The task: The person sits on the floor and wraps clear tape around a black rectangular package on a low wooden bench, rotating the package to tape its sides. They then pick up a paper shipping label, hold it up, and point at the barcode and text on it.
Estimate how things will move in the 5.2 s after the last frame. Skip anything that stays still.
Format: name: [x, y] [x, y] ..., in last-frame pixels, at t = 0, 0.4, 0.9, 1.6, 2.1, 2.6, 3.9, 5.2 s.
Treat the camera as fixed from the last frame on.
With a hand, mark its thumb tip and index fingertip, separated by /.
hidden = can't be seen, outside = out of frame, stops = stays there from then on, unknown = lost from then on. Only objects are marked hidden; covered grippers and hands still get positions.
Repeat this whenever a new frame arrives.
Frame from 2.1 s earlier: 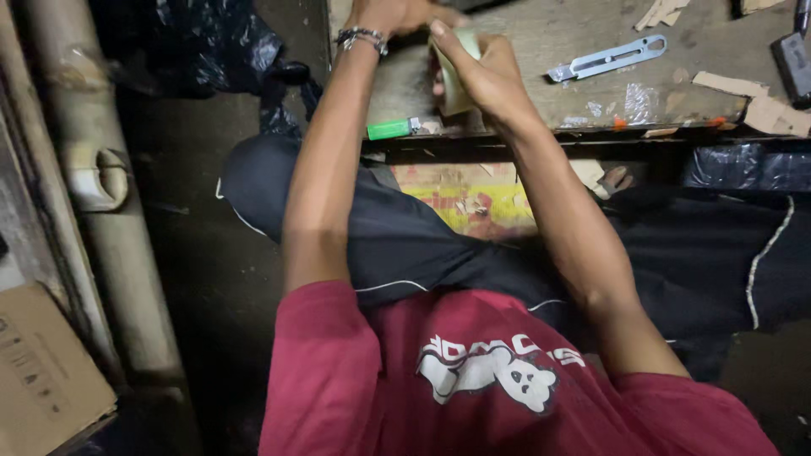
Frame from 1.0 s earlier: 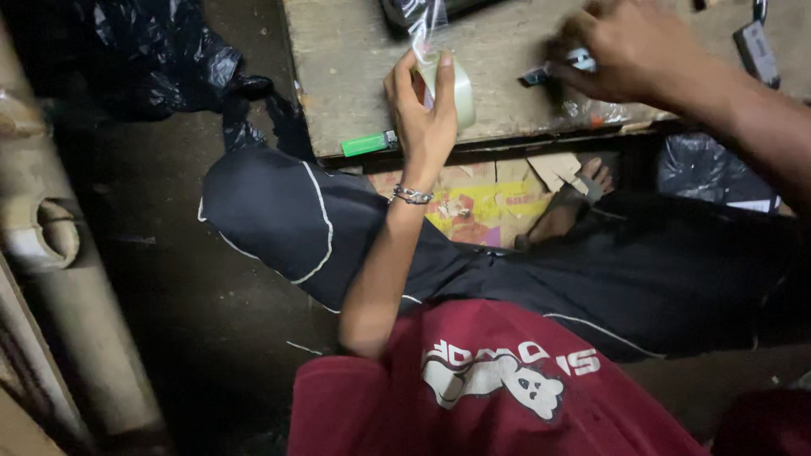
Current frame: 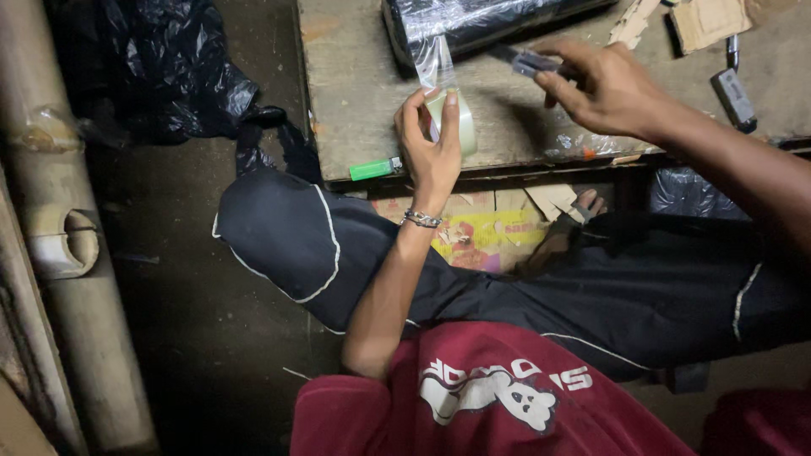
clear tape roll: [451, 122] [450, 121] [449, 113] [447, 118] [450, 120] [447, 121] [440, 155] [349, 38]
black rectangular package: [494, 19] [494, 19] [494, 19] [494, 19] [494, 19] [494, 19] [517, 2] [503, 25]
silver utility knife: [542, 66] [509, 52] hidden hidden [495, 84] [545, 105] stops
left hand: [453, 101]/[436, 92] [445, 100]/[433, 93] [445, 97]/[433, 90] [446, 98]/[434, 91] [448, 97]/[434, 91] [446, 101]/[429, 95] [427, 127]/[420, 119] outside
right hand: [543, 80]/[537, 59] [521, 65]/[510, 42] [489, 55]/[470, 37] [501, 50]/[469, 28] [509, 82]/[526, 74] [471, 72]/[492, 33] [404, 91]/outside outside

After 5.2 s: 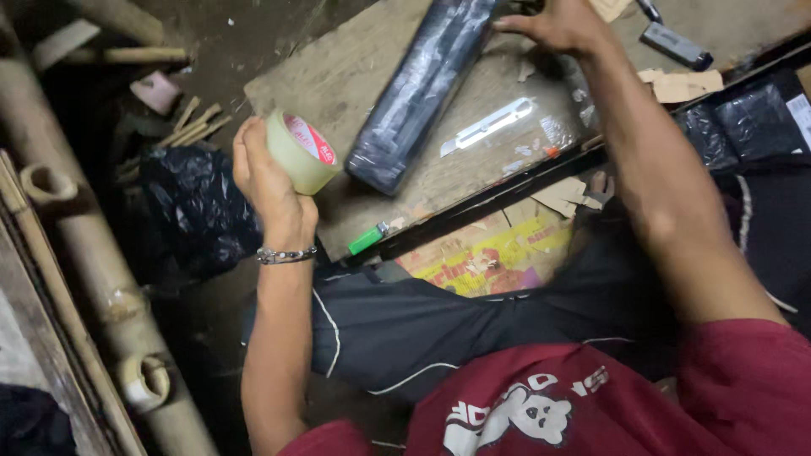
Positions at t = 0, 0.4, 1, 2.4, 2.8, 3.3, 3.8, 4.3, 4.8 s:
clear tape roll: [302, 152] [311, 165] [317, 167] [330, 155] [338, 152] [348, 146] [352, 148] [350, 128] [335, 128]
black rectangular package: [424, 82] [417, 99] [398, 111] [432, 96] [433, 103] [434, 106] [435, 110] [433, 108] [456, 76]
left hand: [254, 125]/[261, 116] [261, 139]/[269, 127] [272, 143]/[275, 130] [283, 131]/[288, 119] [295, 124]/[299, 114] [315, 116]/[319, 114] [327, 114]/[329, 115] [324, 98]/[326, 98] [302, 99]/[307, 106]
right hand: [492, 22]/[507, 5] [488, 84]/[483, 34] [443, 128]/[386, 69] [481, 114]/[443, 94] [459, 102]/[437, 67] unknown

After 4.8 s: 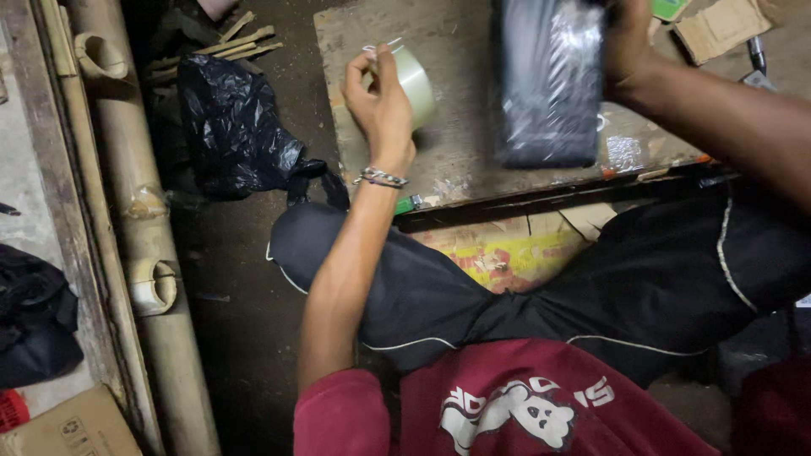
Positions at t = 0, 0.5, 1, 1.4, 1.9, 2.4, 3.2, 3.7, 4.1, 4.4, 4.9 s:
clear tape roll: [405, 87] [427, 92] [404, 72] [383, 53] [354, 50] [344, 43] [420, 78] [424, 76] [395, 46] [411, 37] [427, 48]
black rectangular package: [550, 70] [483, 97] [467, 102] [486, 80] [493, 73] [521, 32] [473, 51] [491, 54] [475, 26] [501, 20] [528, 37]
left hand: [383, 48]/[384, 56] [419, 53]/[416, 62] [399, 57]/[395, 65] [340, 26]/[340, 31] [316, 25]/[291, 29] [306, 15]/[299, 17] [421, 63]/[411, 63] [419, 56]/[409, 56] [389, 20]/[381, 20] [416, 23]/[407, 23] [426, 26]/[417, 29]
right hand: [562, 28]/outside [511, 75]/outside [459, 107]/[503, 18] [485, 107]/[511, 32] [544, 136]/[526, 35] [544, 94]/[541, 13] [522, 43]/[498, 26] [484, 112]/[505, 44] [496, 130]/[485, 32] [512, 134]/[493, 76] [567, 59]/outside

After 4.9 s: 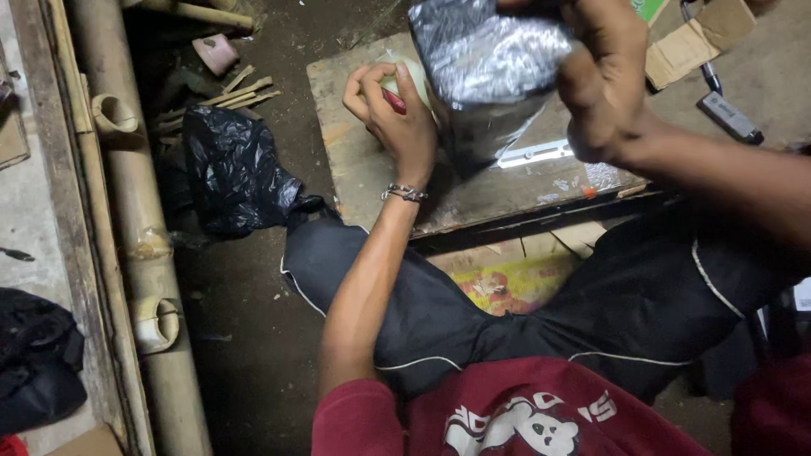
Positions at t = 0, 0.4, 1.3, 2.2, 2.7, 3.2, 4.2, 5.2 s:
clear tape roll: [405, 89] [400, 88] [403, 87] [405, 94] [383, 101] [399, 102] [439, 103] [451, 108]
black rectangular package: [489, 73] [486, 78] [499, 85] [501, 99] [500, 104] [498, 108] [462, 61] [462, 61]
left hand: [402, 69]/[394, 73] [403, 74]/[394, 76] [410, 73]/[400, 75] [397, 77]/[387, 79] [384, 84]/[367, 71] [410, 119]/[399, 111] [462, 118]/[455, 88] [473, 138]/[472, 111]
right hand: [525, 90]/[543, 20] [480, 122]/[515, 36] [479, 134]/[530, 47] [497, 164]/[490, 132] unknown

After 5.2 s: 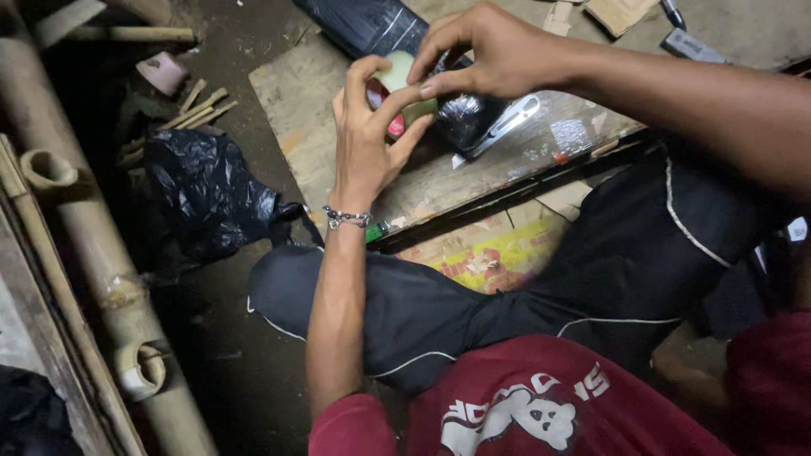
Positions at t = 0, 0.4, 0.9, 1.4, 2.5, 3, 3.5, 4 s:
clear tape roll: [398, 94] [402, 96] [403, 94] [354, 71] [348, 123] [348, 123] [348, 123] hidden
black rectangular package: [399, 48] [399, 48] [399, 48] [399, 48] [357, 55] [359, 54] [379, 50] [390, 17]
paper shipping label: hidden hidden hidden hidden hidden hidden [124, 82] [470, 81]
left hand: [427, 121]/[419, 93] [428, 134]/[430, 98] [427, 127]/[424, 89] [400, 88]/[397, 79] [317, 123]/[319, 81] unknown
right hand: [427, 95]/[413, 80] [436, 106]/[405, 80] [432, 99]/[424, 86] [404, 68]/[409, 52] [393, 99]/[373, 69] [405, 106]/[378, 63] [423, 94]/[391, 32] [501, 94]/[482, 68]

